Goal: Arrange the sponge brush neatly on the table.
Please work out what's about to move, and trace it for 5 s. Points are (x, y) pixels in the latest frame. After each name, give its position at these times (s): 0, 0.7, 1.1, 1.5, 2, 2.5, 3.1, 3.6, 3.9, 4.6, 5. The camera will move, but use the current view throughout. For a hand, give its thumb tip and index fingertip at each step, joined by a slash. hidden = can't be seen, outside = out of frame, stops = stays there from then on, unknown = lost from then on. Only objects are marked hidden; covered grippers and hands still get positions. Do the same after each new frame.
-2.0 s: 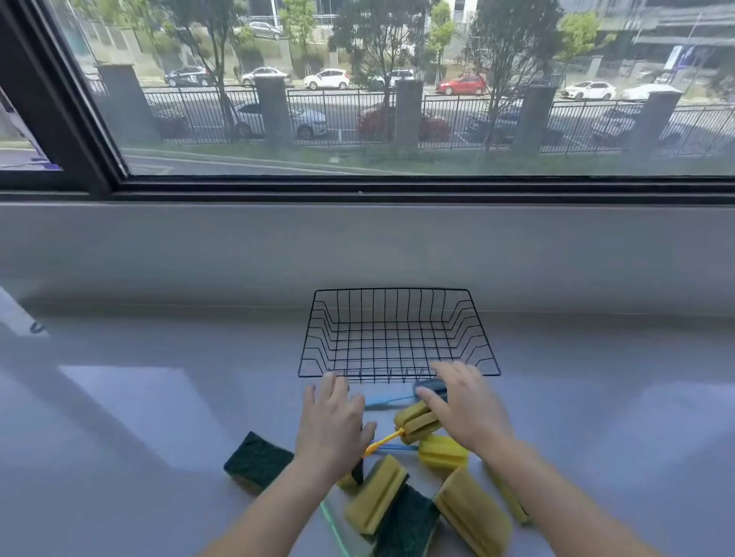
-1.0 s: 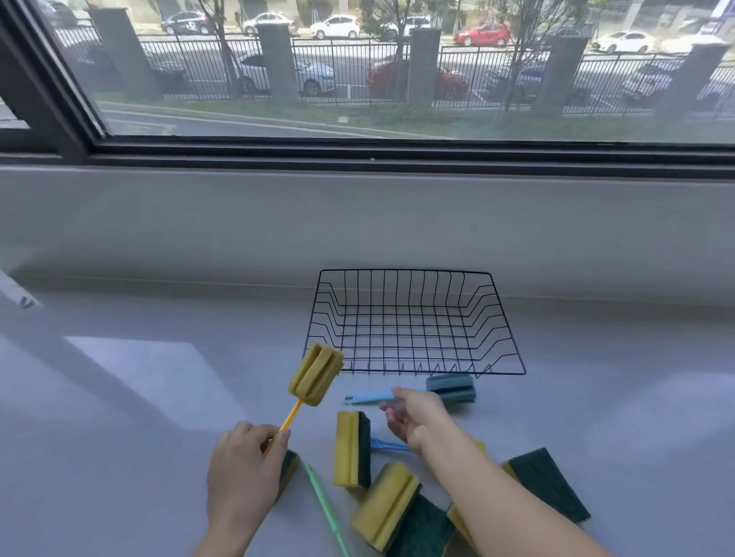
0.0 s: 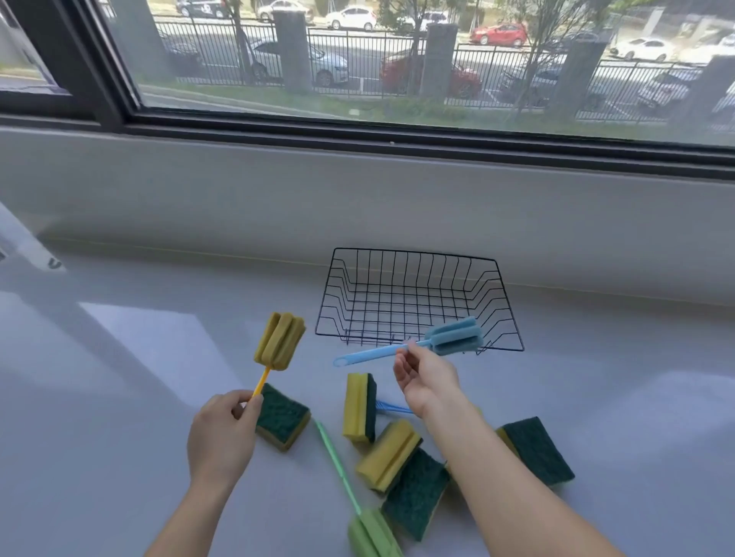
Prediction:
mustard sponge brush with yellow handle: (278, 343) (73, 484) (51, 519) (54, 519) (60, 516) stops
blue sponge brush: (451, 338) (189, 411) (141, 456) (128, 465) (136, 459) stops
green sponge brush: (372, 533) (372, 533) (372, 533) (372, 533) (372, 533) (372, 533) (372, 533) (372, 543) (369, 524) (341, 393) (302, 374)
yellow sponge brush with blue handle: (396, 410) (396, 410) (396, 410) (396, 410) (396, 410) (396, 410) (396, 410) (444, 432) (439, 431) (467, 460) (418, 315)
left hand: (255, 394)/(261, 402) (76, 555)/outside outside outside outside (108, 551)/(102, 526) (304, 474)/(310, 449) (325, 512)/(325, 504) (319, 497)/(326, 485) (323, 420)/(329, 431) (306, 419)/(306, 424)
right hand: (404, 344)/(400, 347) (202, 459)/(209, 470) (163, 498)/(175, 502) (159, 507)/(162, 511) (163, 511)/(177, 493) (195, 494)/(204, 478) (360, 399)/(357, 403) (398, 404)/(391, 392) (406, 404)/(393, 393) (461, 374)/(437, 374) (439, 359)/(445, 363)

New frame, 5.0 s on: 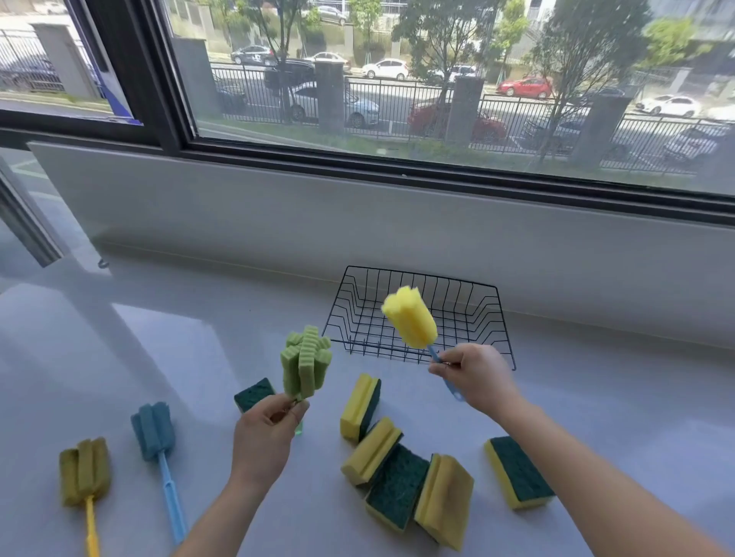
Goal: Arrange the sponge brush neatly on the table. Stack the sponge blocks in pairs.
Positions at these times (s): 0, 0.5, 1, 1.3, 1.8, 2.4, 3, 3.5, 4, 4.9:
green sponge brush: (305, 364) (180, 367) (6, 488) (13, 504) (23, 502) (38, 497) (56, 484) (52, 484) (52, 484) hidden
yellow sponge brush with blue handle: (411, 319) (304, 313) (193, 397) (193, 406) (191, 417) stops
green and yellow sponge block: (372, 453) (372, 453) (372, 453) (372, 453) (372, 453) (372, 453) (372, 453) (372, 453) (372, 453) (389, 419)
green and yellow sponge block: (444, 500) (444, 500) (444, 500) (444, 500) (444, 500) (444, 500) (444, 500) (444, 500) (444, 500) (460, 468)
left hand: (305, 404)/(304, 407) (206, 423)/(211, 421) (39, 551)/outside outside outside outside/(52, 554) (72, 544)/(57, 534) (104, 512)/(98, 488) (243, 452)/(240, 429) (379, 429)/(377, 402)
right hand: (430, 363)/(435, 368) (312, 381)/(322, 394) (205, 456)/(222, 461) (198, 463)/(216, 467) (190, 469)/(207, 467) (205, 474)/(215, 462) (199, 479)/(211, 461) (211, 460)/(219, 444) (292, 429)/(293, 417) (444, 497)/(463, 425)

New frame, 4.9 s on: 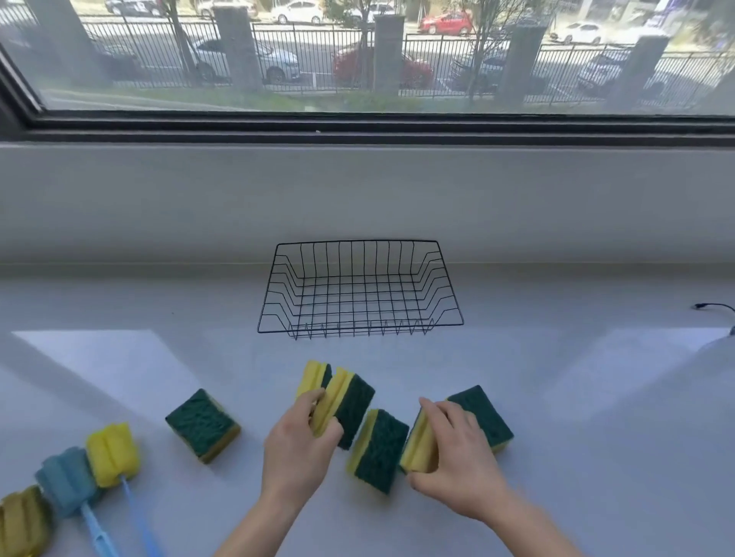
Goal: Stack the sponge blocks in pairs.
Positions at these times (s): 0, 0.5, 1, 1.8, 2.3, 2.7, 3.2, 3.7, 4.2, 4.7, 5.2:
green and yellow sponge block: (342, 407) (411, 366) (412, 393) (426, 397) stops
green and yellow sponge block: (378, 450) (378, 450) (378, 450) (378, 450) (378, 450) (387, 431) (393, 437) (428, 452) (412, 450) (391, 471) (403, 484)
green and yellow sponge block: (420, 442) (453, 351) (419, 352) (437, 362) stops
green and yellow sponge block: (483, 417) (483, 417) (483, 417) (483, 417) (483, 417) (480, 424) (477, 439) (485, 448) (468, 447) (406, 436) (399, 442)
left hand: (332, 420)/(327, 391) (400, 360)/(392, 356) (392, 376)/(389, 360) (403, 387)/(400, 373) (415, 431)/(384, 394) (391, 421)/(381, 396) (388, 420)/(381, 400) (426, 489)/(422, 416) (418, 485)/(404, 426) (412, 482)/(393, 410) (384, 467)/(379, 433)
right hand: (409, 473)/(420, 393) (447, 386)/(467, 321) (426, 378)/(431, 337) (447, 396)/(448, 341) (461, 405)/(481, 371) (473, 445)/(482, 397) (489, 448)/(477, 415) (502, 449)/(482, 429) (471, 451)/(470, 427) (388, 465)/(402, 424) (412, 447)/(412, 451)

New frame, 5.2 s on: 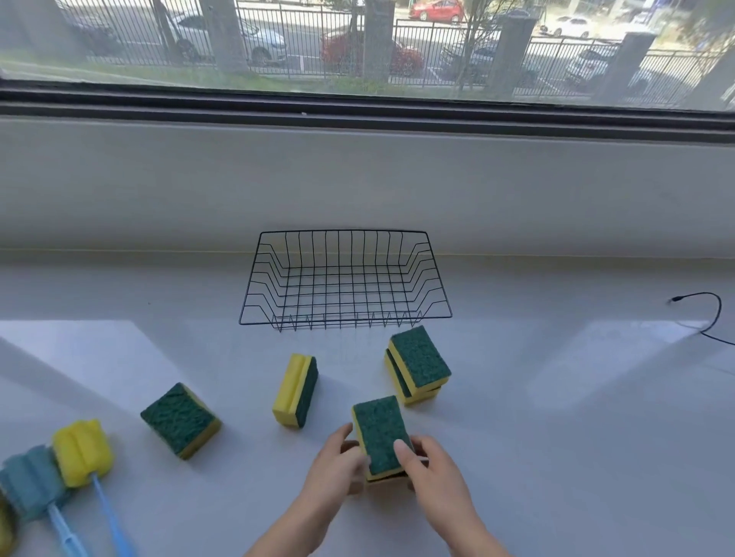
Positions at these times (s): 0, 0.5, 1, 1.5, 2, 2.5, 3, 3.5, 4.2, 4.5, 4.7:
green and yellow sponge block: (180, 420) (180, 420) (180, 420) (180, 420) (180, 420) (180, 420) (193, 417) (263, 417) (285, 432) (290, 425) (298, 421)
green and yellow sponge block: (295, 390) (295, 390) (295, 390) (295, 390) (295, 390) (295, 390) (291, 390) (275, 400) (284, 397) (285, 391) (297, 388)
green and yellow sponge block: (386, 479) (383, 420) (389, 410) (384, 405) stops
green and yellow sponge block: (382, 436) (378, 381) (381, 375) (377, 370) stops
left hand: (367, 463)/(362, 428) (374, 384)/(348, 367) (391, 383)/(358, 359) (386, 375)/(358, 358) (356, 387)/(343, 356) (224, 419)/(214, 386) (202, 436)/(174, 389) (291, 442)/(252, 377) (263, 441)/(252, 400) (281, 410)/(284, 388) (289, 402)/(288, 383)
right hand: (396, 441)/(396, 445) (404, 428)/(408, 410) (422, 359)/(431, 349) (424, 370)/(432, 364) (427, 364)/(445, 343) (304, 399)/(310, 349) (279, 413)/(287, 358) (277, 426)/(251, 363) (287, 398)/(304, 376) (288, 401)/(286, 400) (303, 407)/(321, 386)

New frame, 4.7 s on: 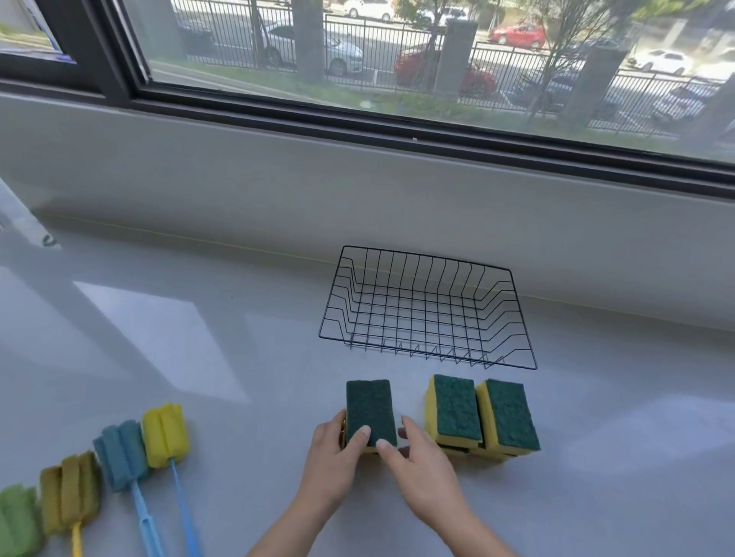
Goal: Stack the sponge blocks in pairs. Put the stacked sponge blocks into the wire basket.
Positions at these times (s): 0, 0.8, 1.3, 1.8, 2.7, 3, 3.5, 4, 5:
green and yellow sponge block: (370, 450) (401, 440) (404, 440) (403, 440) (384, 424) (388, 373) (378, 307) stops
green and yellow sponge block: (371, 413) (402, 402) (401, 402) (405, 402) (381, 383) (382, 333) (380, 275) stops
green and yellow sponge block: (451, 450) (437, 446) (431, 450) (429, 449) (421, 428) (417, 385) (405, 318) (401, 306) (402, 308)
green and yellow sponge block: (454, 410) (444, 409) (434, 415) (431, 416) (428, 392) (427, 351) (412, 290) stops
left hand: (365, 429)/(363, 408) (413, 436)/(372, 366) (407, 435)/(393, 364) (410, 438)/(402, 363) (391, 424)/(377, 344) (393, 371)/(375, 294) (386, 300)/(371, 244) (381, 294)/(374, 252) (377, 297)/(369, 254)
right hand: (380, 438)/(395, 417) (444, 452)/(442, 360) (440, 446)/(432, 379) (435, 436)/(429, 376) (433, 424)/(425, 359) (427, 382)/(425, 313) (406, 312)/(412, 265) (400, 297)/(405, 259) (407, 307)/(411, 253)

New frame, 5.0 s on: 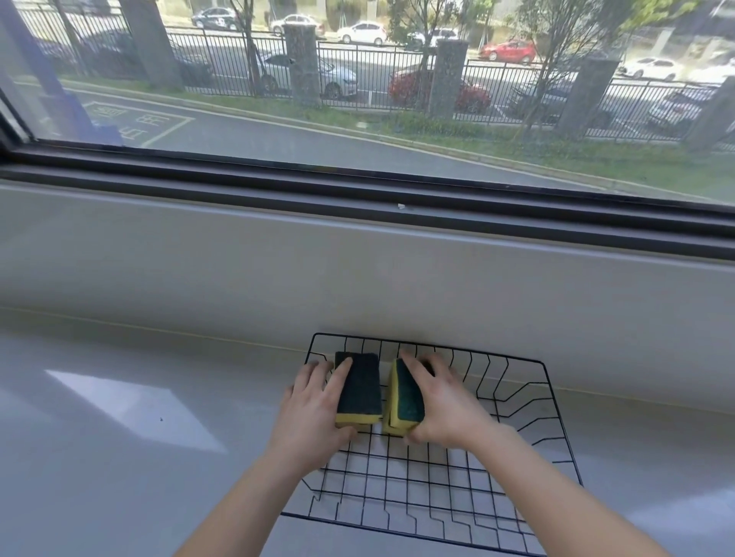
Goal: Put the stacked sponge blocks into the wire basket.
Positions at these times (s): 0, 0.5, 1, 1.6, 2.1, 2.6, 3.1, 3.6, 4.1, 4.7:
green and yellow sponge block: (359, 427) (357, 427) (350, 430) (345, 435) stops
green and yellow sponge block: outside outside outside outside outside outside outside (485, 492) (449, 447) (451, 446)
green and yellow sponge block: (394, 432) (386, 438) (387, 442) (392, 452) stops
green and yellow sponge block: outside outside outside outside outside outside outside (517, 472) (464, 408) (463, 407)
left hand: (356, 422)/(345, 356) (344, 419)/(340, 355) (340, 428)/(332, 363) (392, 553)/(386, 481) outside outside outside (511, 488)/(489, 446) (410, 437)/(412, 402) (407, 434)/(410, 394)
right hand: (400, 434)/(404, 348) (390, 446)/(389, 356) (385, 457)/(401, 350) (497, 543)/(504, 487) outside outside outside (509, 473)/(514, 455) (463, 405)/(472, 405) (473, 404)/(486, 402)

